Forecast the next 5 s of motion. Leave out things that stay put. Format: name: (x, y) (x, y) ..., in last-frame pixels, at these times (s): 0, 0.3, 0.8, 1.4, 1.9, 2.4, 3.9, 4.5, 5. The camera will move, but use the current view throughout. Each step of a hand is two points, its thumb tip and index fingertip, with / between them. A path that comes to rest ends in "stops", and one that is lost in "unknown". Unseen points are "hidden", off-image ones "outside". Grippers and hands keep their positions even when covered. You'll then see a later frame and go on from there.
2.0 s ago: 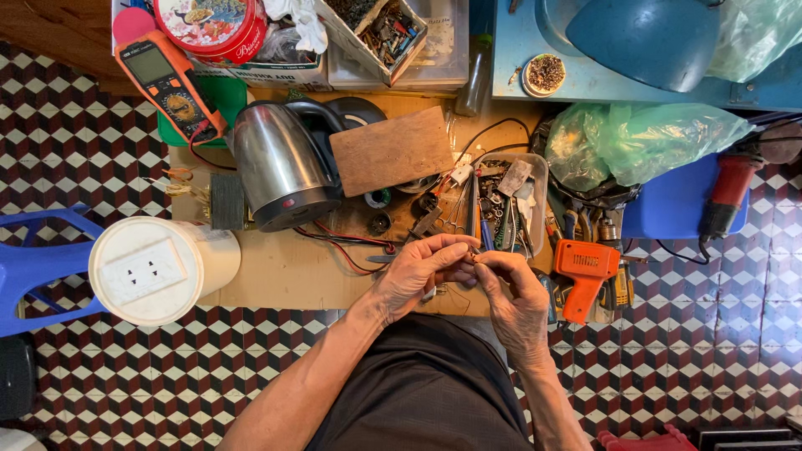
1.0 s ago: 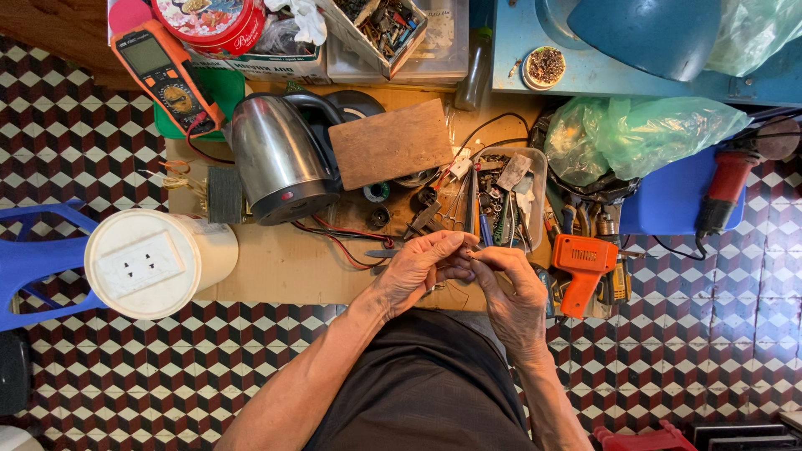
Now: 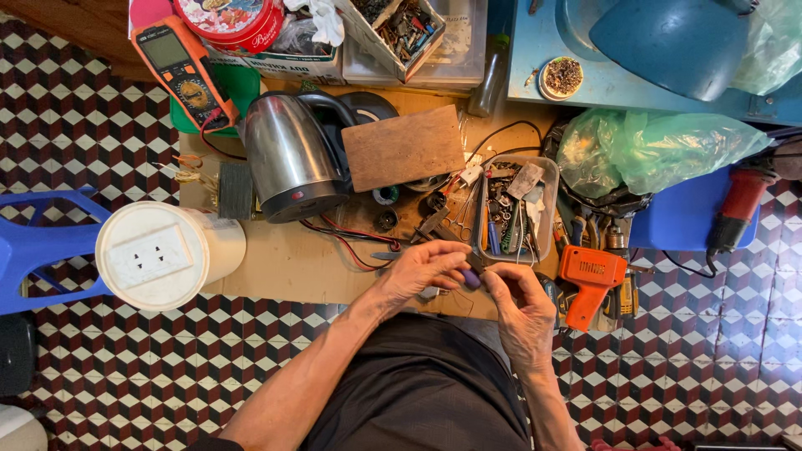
small metal contact piece: (482, 269) (517, 278) (516, 287) (503, 289) (505, 277) (511, 175) (495, 182) stops
round black kettle connector: (435, 200) (435, 200) (435, 200) (435, 200) (447, 209) (504, 176) (495, 175) stops
left hand: (454, 256)/(463, 252) (404, 210)/(407, 204) (361, 208)/(355, 204) (429, 195)/(423, 194) (458, 215)/(439, 196) (507, 197)/(498, 156) (486, 182)/(486, 166) (481, 178)/(488, 168) (474, 171)/(488, 160)
right hand: (490, 280)/(489, 272) (524, 286)/(522, 281) (525, 293)/(517, 291) (514, 293)/(507, 290) (516, 281)/(507, 280) (523, 187)/(517, 184) (504, 185)/(500, 185) stops

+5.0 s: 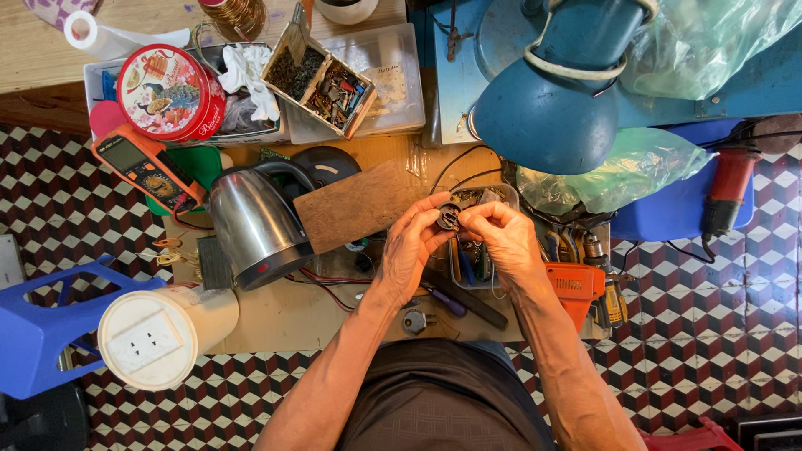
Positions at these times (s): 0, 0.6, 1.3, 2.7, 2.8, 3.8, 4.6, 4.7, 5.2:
small metal contact piece: (456, 218) (456, 220) (461, 223) (466, 229) (464, 229) (463, 232) (456, 235) (456, 236) hidden
round black kettle connector: (449, 217) (449, 220) (453, 227) (457, 232) (457, 233) (455, 237) (446, 242) (446, 243) (390, 226)
left hand: (432, 213)/(447, 196) (437, 214)/(446, 204) (451, 222)/(453, 212) (455, 225)/(453, 215) (454, 225)/(452, 216) (452, 229)/(449, 220) (442, 232)/(440, 224) (442, 233)/(441, 225) (383, 221)/(382, 212)
right hand: (467, 216)/(465, 217) (465, 216)/(466, 221) (472, 222)/(469, 223) (477, 228)/(472, 229) (475, 227)/(471, 229) (471, 229)/(467, 234) (469, 231)/(463, 235) (468, 233)/(463, 235) (474, 230)/(469, 224)

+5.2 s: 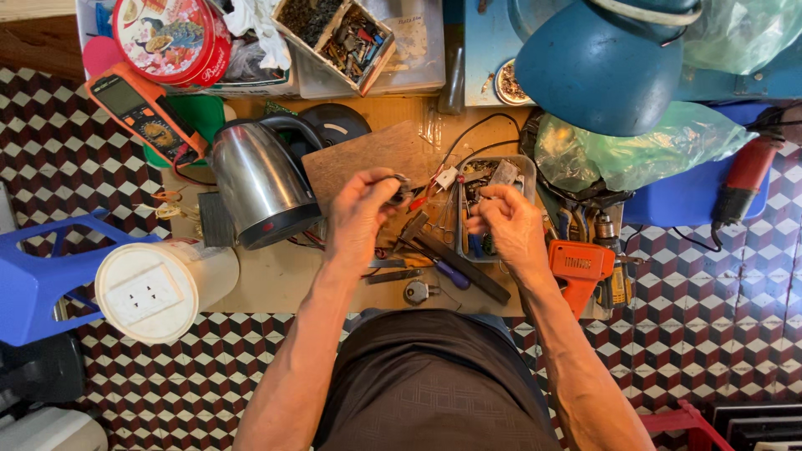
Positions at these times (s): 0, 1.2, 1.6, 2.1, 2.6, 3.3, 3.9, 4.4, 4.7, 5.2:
small metal contact piece: hidden hidden (475, 179) (495, 185) (496, 186) (499, 187) (494, 182) (478, 169) (477, 166) (471, 169)
round black kettle connector: (399, 192) (397, 205) (456, 192) (487, 193) (488, 194) (490, 195) (485, 190) (472, 181) stops
left hand: (392, 186)/(391, 177) (393, 197)/(392, 190) (452, 188)/(450, 176) (486, 187)/(482, 178) (490, 186)/(484, 176) (492, 188)/(486, 181) (489, 186)/(484, 176) (473, 171)/(469, 163) (469, 167)/(468, 159) (465, 171)/(465, 164)
right hand: (484, 202)/(479, 195) (442, 204)/(445, 200) (488, 188)/(485, 180) (509, 188)/(504, 182) (507, 189)/(504, 183) (510, 192)/(508, 185) (503, 185)/(503, 179) (488, 167)/(489, 166) (487, 168)/(485, 166) (479, 171)/(480, 169)

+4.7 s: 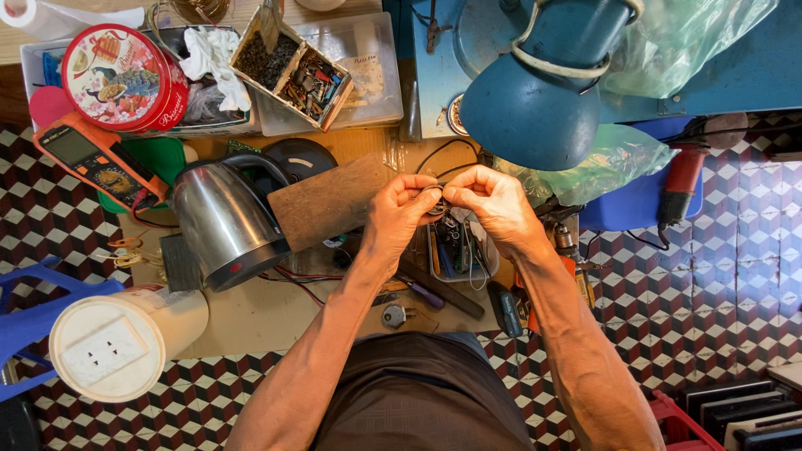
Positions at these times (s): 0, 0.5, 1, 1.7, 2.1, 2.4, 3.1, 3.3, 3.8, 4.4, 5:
small metal contact piece: (442, 190) (437, 194) (438, 196) (443, 201) (448, 207) (449, 205) (453, 205) (449, 205) hidden hidden hidden
round black kettle connector: (436, 202) (433, 204) (435, 207) (436, 212) (440, 214) (441, 213) (442, 214) (440, 214) (360, 216) (392, 208) (407, 208)
blue-handled screwdriver: hidden hidden hidden hidden hidden hidden hidden hidden (449, 249) (493, 244) (469, 222)
left hand: (435, 193)/(433, 184) (431, 196)/(431, 189) (430, 200)/(431, 193) (435, 208)/(433, 197) (441, 215)/(439, 200) (443, 211)/(441, 199) (442, 211)/(442, 200) (434, 206)/(435, 196) (353, 212)/(357, 199) (389, 208)/(393, 193) (411, 210)/(411, 196)
right hand: (451, 192)/(450, 190) (444, 195)/(445, 193) (448, 197)/(444, 195) (453, 205)/(450, 199) (457, 209)/(455, 204) (456, 208)/(456, 201) (463, 205)/(456, 202) (468, 203)/(456, 197) (448, 265)/(459, 258) (500, 265)/(505, 248) (486, 234)/(491, 224)

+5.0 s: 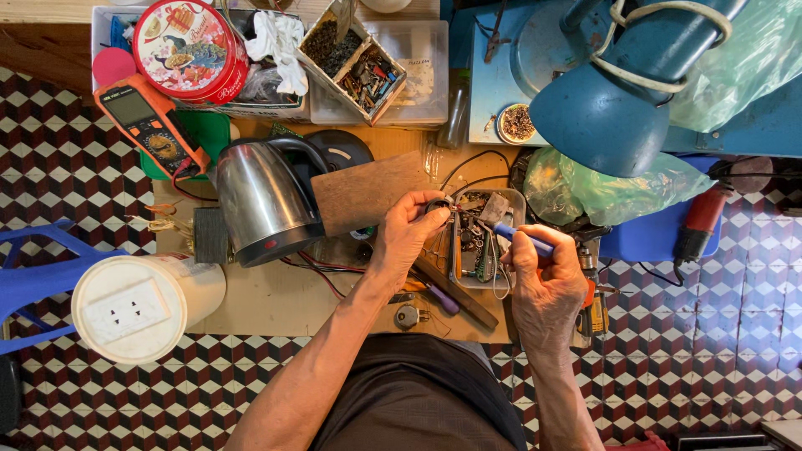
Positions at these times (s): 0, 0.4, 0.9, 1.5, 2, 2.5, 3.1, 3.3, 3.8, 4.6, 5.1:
round black kettle connector: (437, 209) (438, 211) (438, 210) (432, 211) (434, 209) (436, 211) (437, 219) (436, 219) (432, 218) (444, 201) (454, 184)
blue-handled screwdriver: (500, 229) (495, 229) (493, 228) (485, 229) (492, 226) (495, 230) (508, 238) (491, 235) (484, 236) (513, 230) (527, 211)
left hand: (442, 211)/(442, 198) (443, 212)/(442, 200) (443, 213)/(442, 201) (439, 215)/(433, 200) (442, 215)/(437, 201) (443, 216)/(438, 203) (447, 225)/(440, 212) (445, 225)/(440, 211) (441, 224)/(434, 211) (453, 205)/(447, 190) (461, 190)/(456, 173)
right hand: (519, 241)/(523, 232) (513, 238)/(518, 230) (511, 238)/(515, 230) (494, 242)/(503, 225) (494, 229)/(504, 227) (490, 234)/(502, 226) (490, 221)/(502, 227) (481, 236)/(498, 223) (470, 242)/(490, 235) (503, 213)/(510, 216) (516, 197)/(523, 200)

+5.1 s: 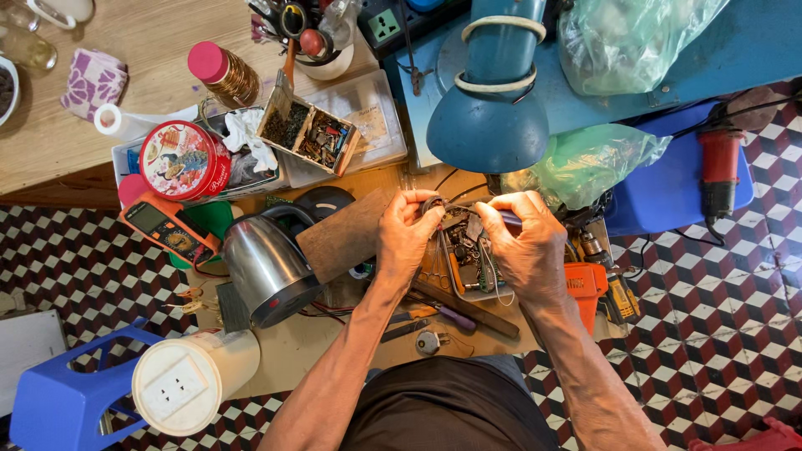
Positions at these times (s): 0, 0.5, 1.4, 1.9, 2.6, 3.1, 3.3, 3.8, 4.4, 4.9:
round black kettle connector: (432, 207) (426, 211) (429, 218) (429, 214) (423, 219) stops
blue-handled screwdriver: (496, 215) (478, 216) (482, 222) (482, 220) (478, 237) (478, 238) (476, 240) (468, 239) stops
left hand: (440, 211)/(433, 196) (433, 212)/(427, 199) (435, 219)/(429, 208) (433, 216)/(428, 205) (424, 219)/(419, 208) stops
right hand: (481, 206)/(490, 206) (472, 224)/(478, 208) (472, 222)/(482, 219) (473, 223)/(484, 221) (471, 240)/(479, 234) (471, 241)/(478, 235) (468, 244)/(477, 234) (460, 242)/(471, 232) stops

